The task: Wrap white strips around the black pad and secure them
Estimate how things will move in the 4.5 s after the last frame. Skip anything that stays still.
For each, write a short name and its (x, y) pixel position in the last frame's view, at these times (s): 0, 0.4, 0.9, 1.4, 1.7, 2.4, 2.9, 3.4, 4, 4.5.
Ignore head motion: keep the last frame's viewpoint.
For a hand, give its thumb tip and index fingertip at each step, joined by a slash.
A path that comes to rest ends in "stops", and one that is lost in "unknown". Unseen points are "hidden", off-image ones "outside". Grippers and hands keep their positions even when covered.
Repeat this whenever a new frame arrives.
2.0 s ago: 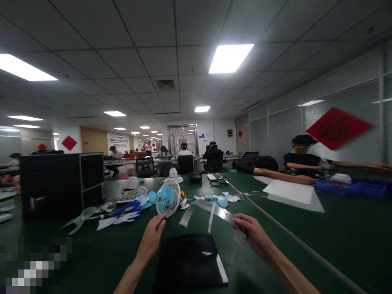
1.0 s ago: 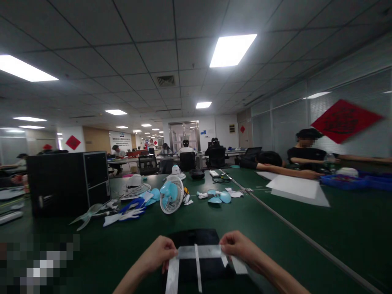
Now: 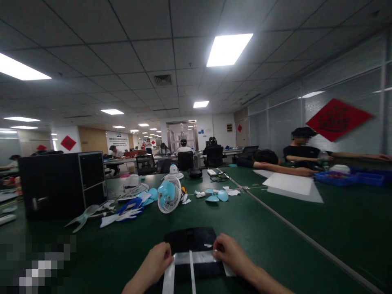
black pad: (194, 253) (194, 253) (194, 253) (194, 253) (194, 253) (194, 253) (194, 253) (191, 254) (228, 246) (304, 251)
metal ruler with white strips: (191, 257) (191, 258) (190, 257) (191, 257) (191, 257) (190, 257) (191, 256) (192, 257) (224, 236) (295, 240)
left hand: (171, 257)/(170, 260) (171, 260)/(179, 254) (176, 264)/(194, 260) (180, 263)/(192, 264) (177, 265)/(194, 259) (177, 261)/(185, 266) (167, 259)/(176, 262) (144, 243)/(148, 239) (146, 245)/(148, 239) (147, 245)/(148, 241)
right hand: (217, 254)/(214, 251) (217, 254)/(213, 251) (200, 273)/(189, 268) outside/(188, 280) outside/(188, 281) (212, 250)/(214, 262) (218, 254)/(216, 255) (192, 238)/(188, 232) (227, 219)/(225, 222) (307, 229)/(308, 235)

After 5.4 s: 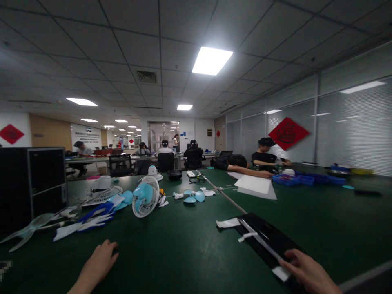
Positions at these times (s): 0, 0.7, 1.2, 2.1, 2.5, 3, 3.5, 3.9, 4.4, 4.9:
black pad: (271, 243) (271, 243) (271, 243) (202, 252) (175, 256) (165, 255) (168, 254) stops
metal ruler with white strips: (254, 235) (229, 197) (216, 214) (211, 210) (211, 210) (211, 210) (215, 212) (220, 212) (209, 189) (168, 220)
left hand: (116, 255)/(117, 249) (116, 254)/(117, 248) (116, 254)/(118, 248) (117, 253)/(119, 246) (120, 250)/(121, 244) (153, 257)/(151, 233) (156, 255)/(153, 234) (155, 251)/(153, 232) (153, 240)/(150, 226) (147, 221)/(151, 233)
right hand: (280, 258)/(282, 258) (245, 209)/(243, 211) (228, 219)/(227, 218) unknown

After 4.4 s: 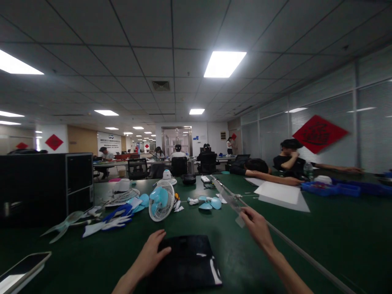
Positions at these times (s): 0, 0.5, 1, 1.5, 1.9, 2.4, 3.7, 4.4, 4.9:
metal ruler with white strips: (228, 197) (189, 229) (185, 243) (182, 269) (181, 268) (182, 266) (171, 266) (171, 267) (175, 267)
left hand: (169, 247)/(166, 232) (164, 226)/(168, 239) (168, 239)/(165, 250) (165, 276)/(156, 282) (161, 273)/(156, 279) (161, 272)/(155, 280) (162, 276)/(185, 272) (163, 275)/(186, 272) (163, 276)/(183, 274)
right hand: (241, 211)/(238, 214) (216, 243)/(214, 245) (215, 249)/(212, 249) (213, 265)/(212, 264) (210, 263)/(208, 262) (210, 262)/(208, 261) outside/(179, 290) (185, 282)/(181, 282) outside

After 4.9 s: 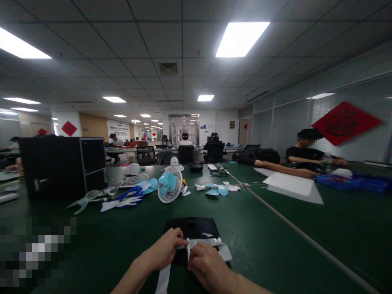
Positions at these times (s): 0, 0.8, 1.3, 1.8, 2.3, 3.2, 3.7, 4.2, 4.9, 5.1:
black pad: (192, 237) (192, 237) (192, 237) (192, 237) (192, 237) (193, 243) (197, 243) (273, 238) (306, 249) (314, 250)
metal ruler with white strips: (189, 243) (190, 243) (189, 243) (189, 242) (189, 244) (189, 243) (191, 243) (258, 225) (278, 235) (277, 233)
left hand: (172, 249)/(191, 250) (177, 248)/(190, 250) (178, 248)/(191, 251) (180, 247)/(189, 253) (173, 249)/(181, 253) (151, 222)/(154, 224) (144, 226)/(147, 224) stops
right hand: (191, 267)/(189, 270) (191, 268)/(188, 269) (188, 266)/(184, 250) (188, 270)/(183, 253) (213, 248)/(207, 254) (200, 228)/(195, 220) (196, 224)/(195, 221) (273, 218)/(272, 222) (303, 229)/(308, 234) (308, 246)/(312, 253)

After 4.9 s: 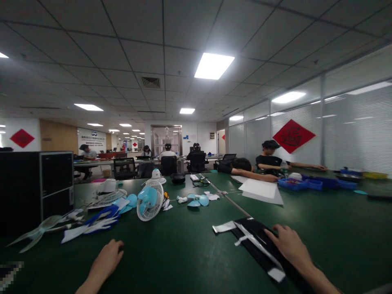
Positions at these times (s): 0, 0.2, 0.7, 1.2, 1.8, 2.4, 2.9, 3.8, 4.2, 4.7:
black pad: (263, 245) (266, 244) (266, 244) (266, 244) (266, 244) (265, 247) (268, 247) (186, 268) (172, 266) (175, 266)
metal ruler with white strips: (250, 237) (249, 235) (248, 235) (251, 234) (221, 212) (226, 216) stops
left hand: (121, 251)/(123, 248) (122, 252)/(123, 248) (122, 251)/(124, 247) (122, 251)/(124, 247) (121, 250)/(125, 247) (122, 250)/(125, 247) (122, 250)/(124, 246) (126, 247)/(127, 243) (157, 257)/(153, 239) (157, 264)/(155, 243)
right hand: (267, 228)/(272, 232) (271, 243)/(275, 249) (275, 258)/(274, 255) (265, 244)/(261, 247) (231, 211)/(227, 214) (263, 229)/(264, 230) (272, 231)/(274, 234) (186, 250)/(184, 245) (180, 254)/(175, 237) (193, 254)/(190, 235)

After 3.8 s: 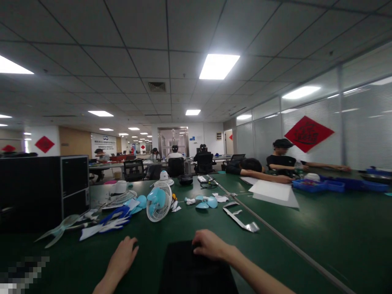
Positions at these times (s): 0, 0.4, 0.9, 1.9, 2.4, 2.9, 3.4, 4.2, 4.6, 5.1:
black pad: (196, 270) (183, 268) (185, 268) (182, 266) (181, 265) (181, 264) (182, 261) stops
metal ruler with white strips: (236, 220) (236, 220) (236, 220) (235, 218) (236, 218) (238, 201) (190, 224) (180, 267) stops
left hand: (137, 247)/(138, 244) (167, 258)/(162, 240) (168, 266)/(165, 244) (163, 262)/(159, 243) (163, 261)/(159, 242) (163, 260)/(160, 242) (151, 226)/(158, 227) (162, 275)/(156, 279) (160, 275)/(157, 278) (159, 274)/(158, 276)
right hand: (196, 253)/(193, 248) (189, 257)/(184, 239) (202, 257)/(200, 238) (243, 228)/(245, 226) (248, 223)/(246, 228) (251, 210)/(248, 209) (213, 236)/(215, 243) (209, 260)/(211, 265) (209, 261)/(206, 265) (209, 260)/(205, 262)

